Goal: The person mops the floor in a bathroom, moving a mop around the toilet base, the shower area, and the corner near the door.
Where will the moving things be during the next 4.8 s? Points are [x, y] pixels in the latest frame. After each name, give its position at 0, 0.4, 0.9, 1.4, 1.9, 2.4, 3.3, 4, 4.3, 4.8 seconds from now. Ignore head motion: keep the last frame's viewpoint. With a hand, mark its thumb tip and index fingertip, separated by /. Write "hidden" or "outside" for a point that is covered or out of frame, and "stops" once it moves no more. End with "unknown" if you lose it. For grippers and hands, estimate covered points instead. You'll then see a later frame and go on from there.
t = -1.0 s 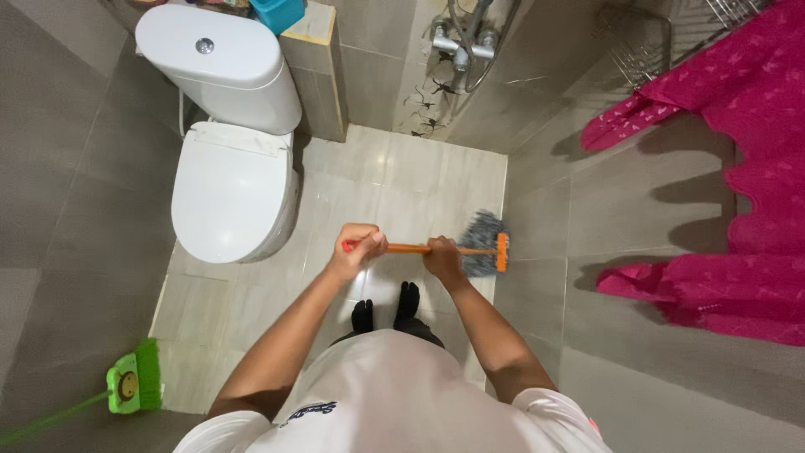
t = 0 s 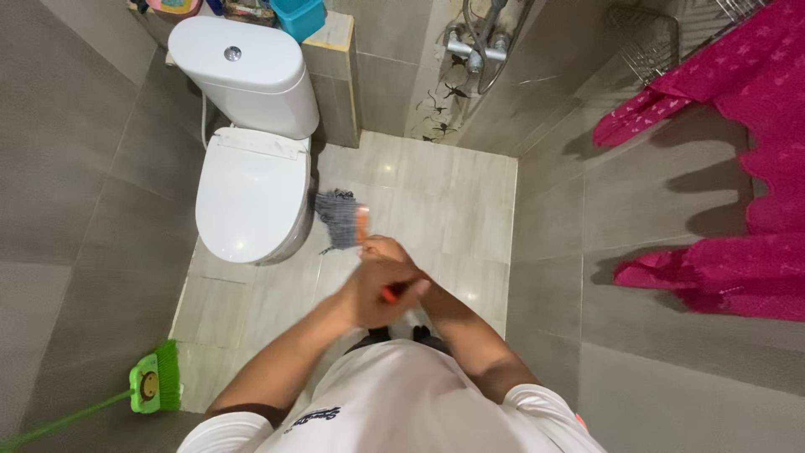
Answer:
orange-handled mop with grey strings: [360, 232] [477, 267] [435, 255] [424, 281] [532, 322] [428, 318] [513, 337] [329, 344] [357, 326] [456, 340]
left hand: [423, 286]/[403, 295] [404, 271]/[393, 287] [530, 325]/[502, 333] [533, 341]/[498, 348] [494, 305]/[473, 327] [586, 402]/[558, 408] [459, 329]/[441, 351] [454, 443]/[428, 448] [377, 421]/[348, 435] [381, 351]/[365, 368]
right hand: [359, 259]/[365, 259] [432, 269]/[435, 269] [412, 271]/[414, 270] [419, 303]/[414, 290] [471, 308]/[471, 306] [414, 320]/[416, 317] [456, 322]/[455, 318] [329, 353]/[342, 349] [354, 346]/[361, 340] [421, 329]/[423, 325]

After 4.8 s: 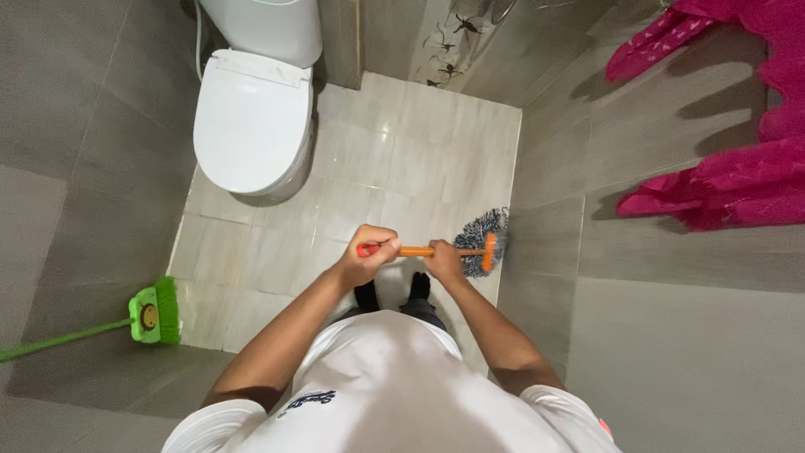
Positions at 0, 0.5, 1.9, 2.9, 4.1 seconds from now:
orange-handled mop with grey strings: [465, 252] [327, 222] [403, 275] [536, 305] [238, 334]
left hand: [399, 243]/[382, 260] [432, 308]/[415, 306] [547, 364]/[520, 361] [549, 340]/[525, 352] [304, 291]/[295, 288]
right hand: [427, 252]/[429, 250] [334, 241]/[346, 250] [390, 286]/[393, 283] [464, 307]/[463, 302] [285, 294]/[324, 295]

